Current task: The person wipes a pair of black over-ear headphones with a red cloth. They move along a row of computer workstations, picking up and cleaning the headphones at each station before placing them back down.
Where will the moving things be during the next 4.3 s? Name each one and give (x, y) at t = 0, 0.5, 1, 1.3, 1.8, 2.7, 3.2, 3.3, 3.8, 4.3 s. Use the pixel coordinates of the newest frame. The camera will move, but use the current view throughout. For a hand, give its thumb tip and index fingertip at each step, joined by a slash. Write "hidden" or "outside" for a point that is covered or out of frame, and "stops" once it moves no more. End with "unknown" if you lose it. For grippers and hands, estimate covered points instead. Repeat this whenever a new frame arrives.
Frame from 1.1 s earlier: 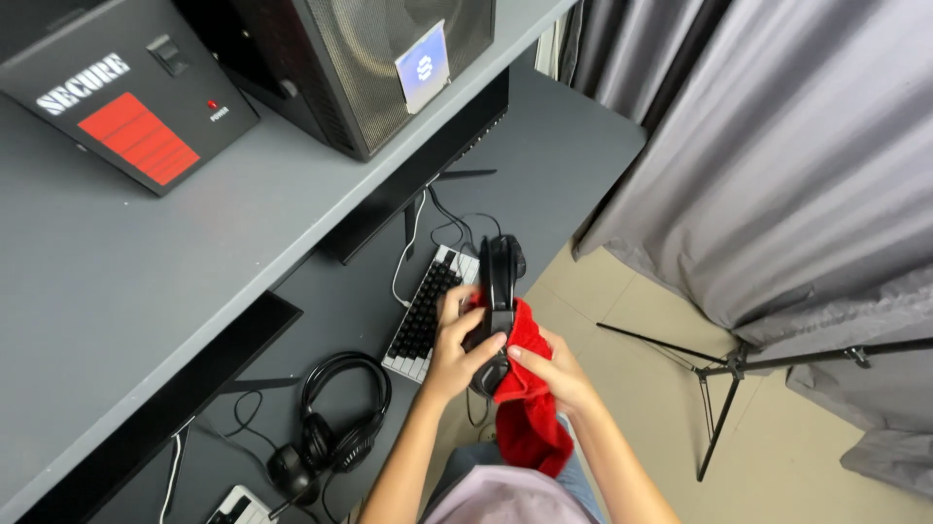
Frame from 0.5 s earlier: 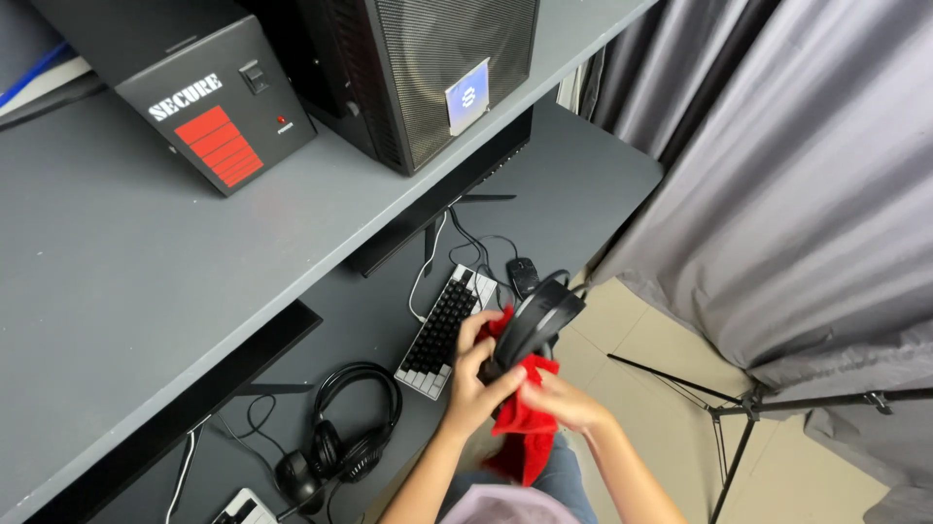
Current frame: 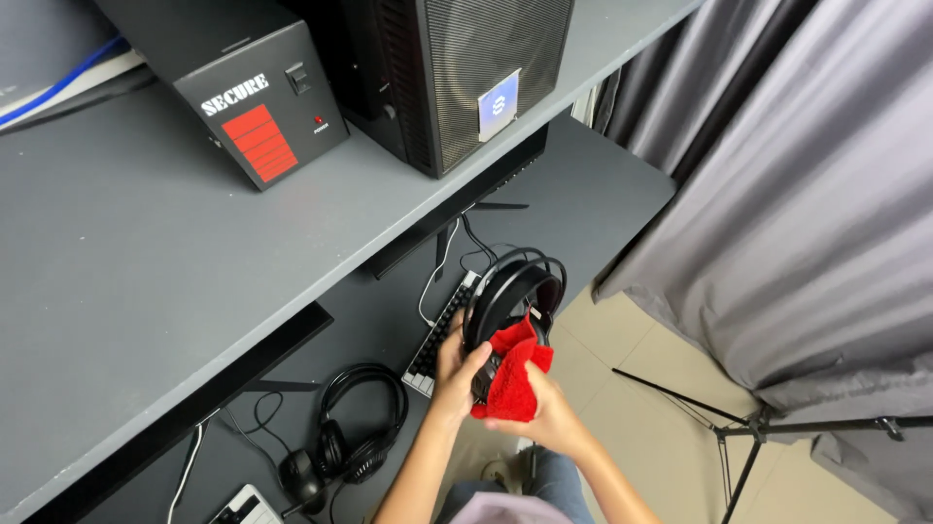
black over-ear headphones: (510, 309) (522, 350) (483, 332) (528, 318) (523, 311) (534, 323) (538, 351) (545, 352) (548, 345) (553, 281)
red cloth: (515, 374) (552, 416) (584, 335) (531, 359) (528, 366) (563, 348) (562, 344) (565, 347) (575, 345) (588, 287)
left hand: (493, 347)/(493, 322) (464, 340)/(490, 336) (449, 345)/(469, 334) (495, 362)/(478, 340) (476, 320)/(481, 307) (535, 359)/(520, 339) (549, 377)/(536, 350) (550, 380)/(537, 366) (559, 371)/(548, 352) (576, 312)/(566, 286)
right hand: (490, 424)/(505, 361) (586, 343)/(563, 338) (616, 342)/(588, 327) (513, 350)/(494, 352) (520, 385)/(513, 381) (539, 365)/(541, 340) (554, 363)/(554, 354) (560, 343)/(560, 342) (573, 345)/(563, 338) (588, 310)/(582, 296)

